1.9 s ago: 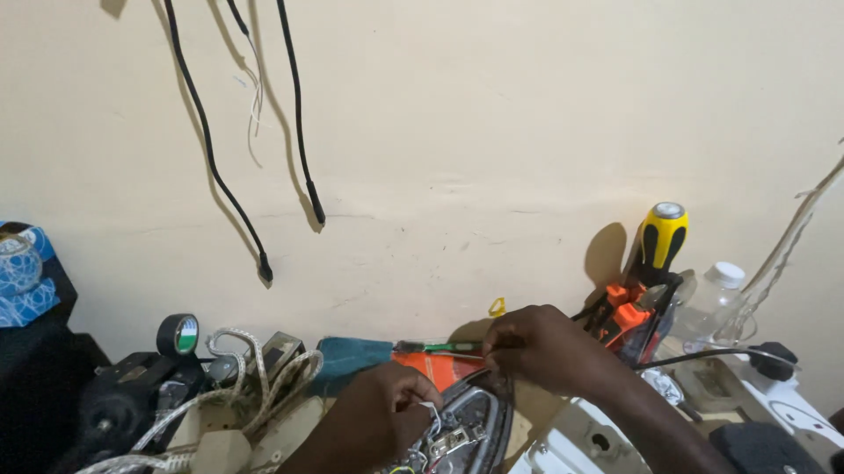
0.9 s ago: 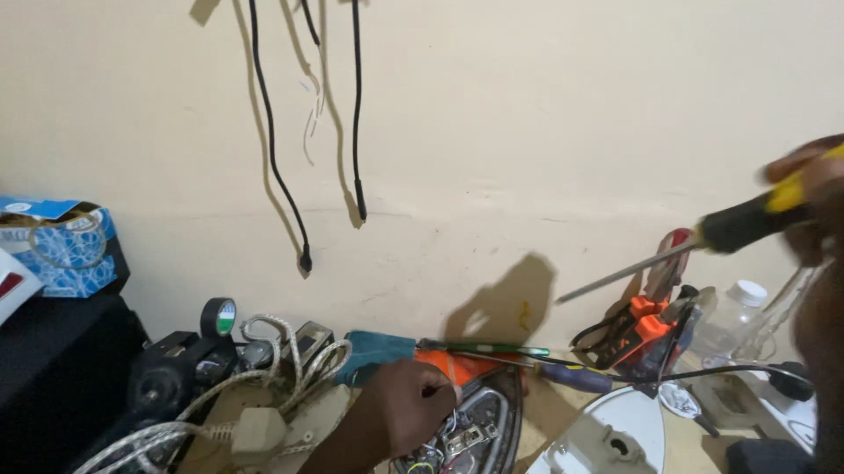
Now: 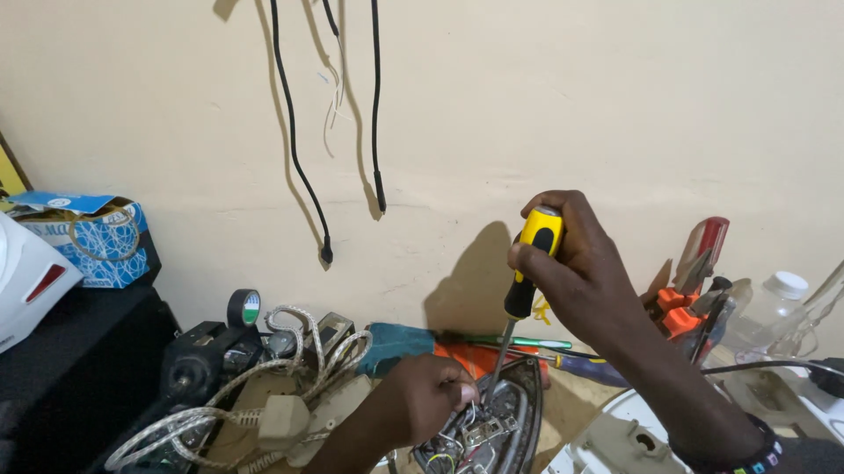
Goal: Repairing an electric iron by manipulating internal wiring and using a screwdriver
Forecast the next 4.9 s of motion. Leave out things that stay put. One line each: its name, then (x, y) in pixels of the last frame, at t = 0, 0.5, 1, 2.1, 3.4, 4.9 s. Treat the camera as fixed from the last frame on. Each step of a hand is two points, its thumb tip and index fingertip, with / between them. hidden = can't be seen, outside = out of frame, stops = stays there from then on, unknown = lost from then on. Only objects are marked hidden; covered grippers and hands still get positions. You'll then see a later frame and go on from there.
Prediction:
yellow and black screwdriver: (521, 292) (519, 294) (521, 294) (527, 312) (514, 299) (621, 335)
iron's internal wires: (458, 424) (459, 422) (452, 411) (450, 411) (444, 388) (446, 390)
left hand: (470, 387)/(468, 405) (467, 389)/(446, 401) (462, 372)/(463, 392) (467, 377)/(462, 398) (454, 375)/(466, 362) (445, 372)/(465, 383)
right hand: (516, 251)/(526, 219) (514, 249)/(525, 219) (516, 249)/(525, 217) (499, 281)/(499, 244) (510, 264)/(494, 240) (658, 310)/(650, 301)

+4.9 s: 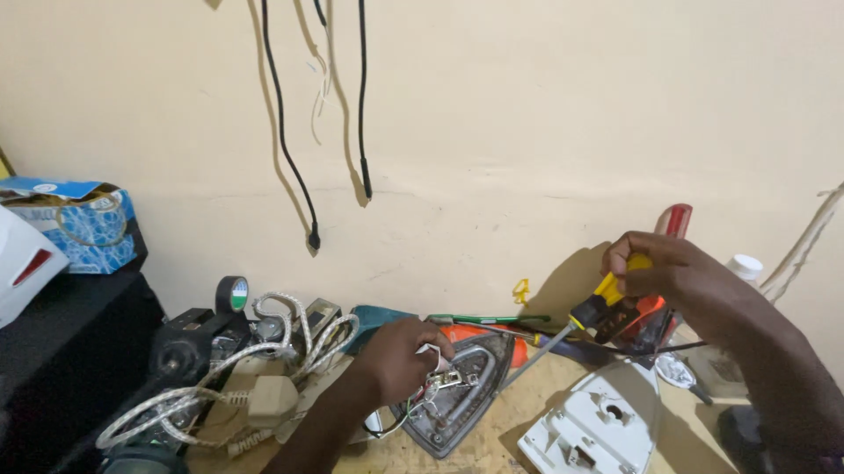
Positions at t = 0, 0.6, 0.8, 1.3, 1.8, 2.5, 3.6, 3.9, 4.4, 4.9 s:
yellow and black screwdriver: (589, 311) (629, 391) (638, 391) (660, 393) stops
left hand: (429, 353)/(448, 363) (429, 355)/(448, 367) (431, 354)/(449, 366) (431, 350)/(443, 348) (429, 351)/(437, 351) (430, 353)/(433, 353) (437, 351)/(432, 355) (432, 346)/(414, 360) (441, 351)/(447, 351) (428, 360)/(441, 364)
right hand: (625, 288)/(617, 281) (677, 404)/(641, 369) (673, 396)/(640, 366) (455, 359)/(460, 360) (455, 353)/(466, 362) (449, 357)/(452, 359) (458, 348)/(448, 354) (453, 344)/(447, 344) (471, 334)/(464, 340) (459, 345)/(457, 346)

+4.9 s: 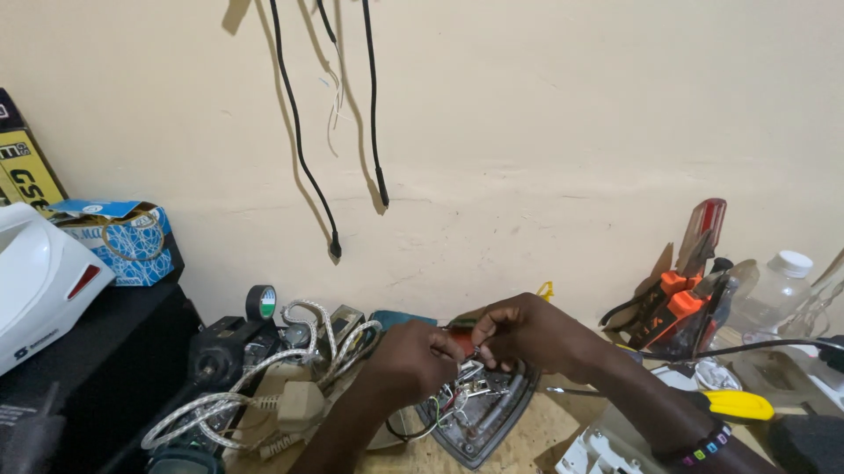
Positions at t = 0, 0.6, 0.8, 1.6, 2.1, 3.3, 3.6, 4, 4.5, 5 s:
left hand: (448, 365)/(462, 369) (461, 363)/(452, 379) (458, 368)/(457, 377) (473, 369)/(472, 370) (469, 364)/(474, 370) (472, 361)/(475, 361) (467, 357)/(479, 360) (454, 349)/(466, 349) (456, 355)/(469, 356) (483, 351)/(483, 356)
right hand: (480, 350)/(478, 350) (491, 351)/(475, 361) (494, 358)/(478, 360) (505, 350)/(490, 349) (507, 353)/(492, 356) (496, 354)/(483, 363) (510, 351)/(493, 358) (500, 368)/(485, 377) (501, 361)/(479, 369) (506, 345)/(493, 340)

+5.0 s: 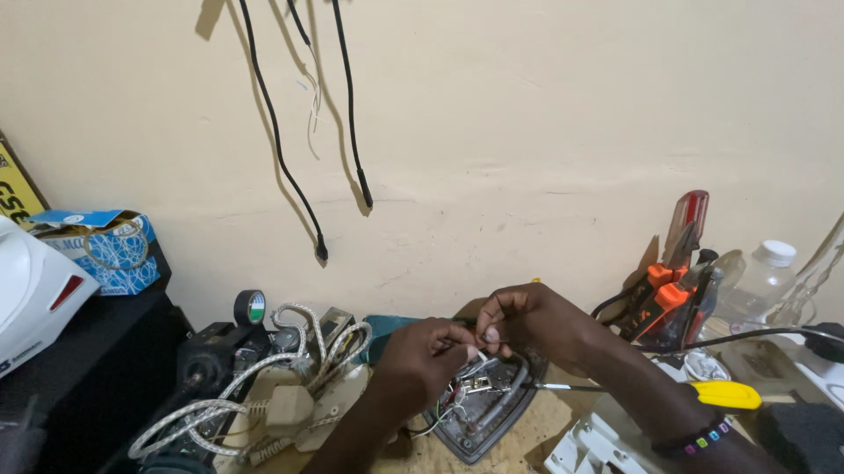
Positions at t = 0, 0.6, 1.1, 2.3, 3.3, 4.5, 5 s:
iron's internal wires: (466, 369) (466, 370) (460, 372) (451, 384) (464, 377) (475, 381) (483, 382)
left hand: (472, 349)/(473, 354) (477, 337)/(486, 336) (463, 343)/(470, 350) (446, 338)/(454, 350) (460, 338)/(464, 352) (465, 346)/(473, 360) (496, 356)/(492, 368)
right hand: (496, 343)/(482, 338) (480, 339)/(478, 329) (492, 356)/(479, 359) (472, 363)/(487, 364) (495, 375)/(488, 372) (504, 370)/(491, 369) (503, 378)/(502, 371)

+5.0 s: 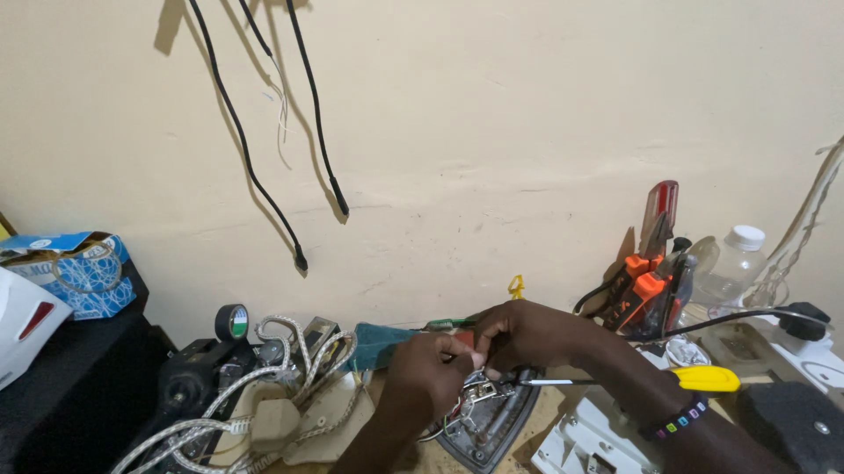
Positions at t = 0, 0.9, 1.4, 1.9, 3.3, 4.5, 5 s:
left hand: (479, 356)/(476, 368) (468, 356)/(469, 367) (460, 365)/(447, 372) (471, 375)/(472, 367) (462, 369)/(467, 372) (467, 363)/(469, 368) (457, 368)/(450, 383)
right hand: (489, 377)/(487, 371) (481, 362)/(479, 363) (471, 357)/(483, 359) (489, 354)/(487, 363) (481, 372)/(490, 367) (487, 365)/(492, 361) (480, 369)/(485, 364)

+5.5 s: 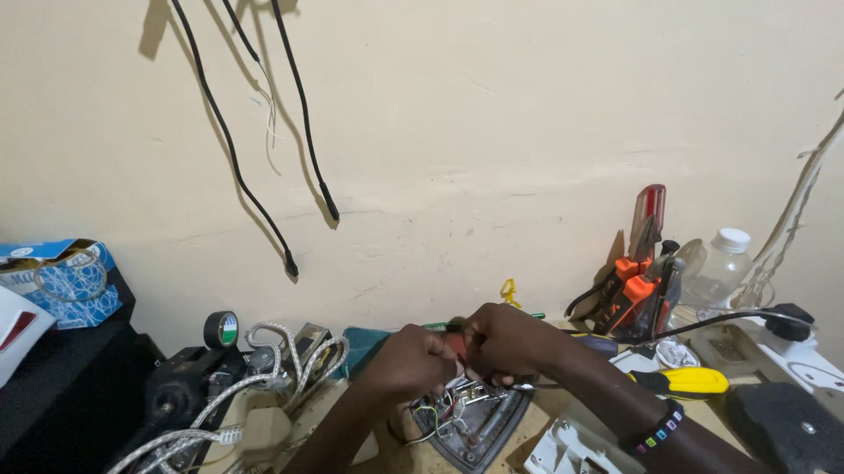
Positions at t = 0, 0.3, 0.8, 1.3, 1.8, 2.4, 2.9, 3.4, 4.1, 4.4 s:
left hand: (456, 365)/(457, 382) (457, 365)/(456, 378) (460, 364)/(450, 378) (452, 362)/(429, 373) (454, 367)/(452, 381) (458, 365)/(457, 380) (441, 369)/(447, 391) (463, 370)/(462, 379) (464, 369)/(473, 374) (453, 373)/(448, 384)
right hand: (480, 366)/(479, 371) (479, 361)/(475, 371) (478, 362)/(474, 370) (479, 364)/(476, 370) (478, 367)/(475, 377) (477, 360)/(477, 369) (465, 374)/(470, 371) (484, 353)/(482, 356) (498, 359)/(482, 378) (492, 362)/(493, 376)

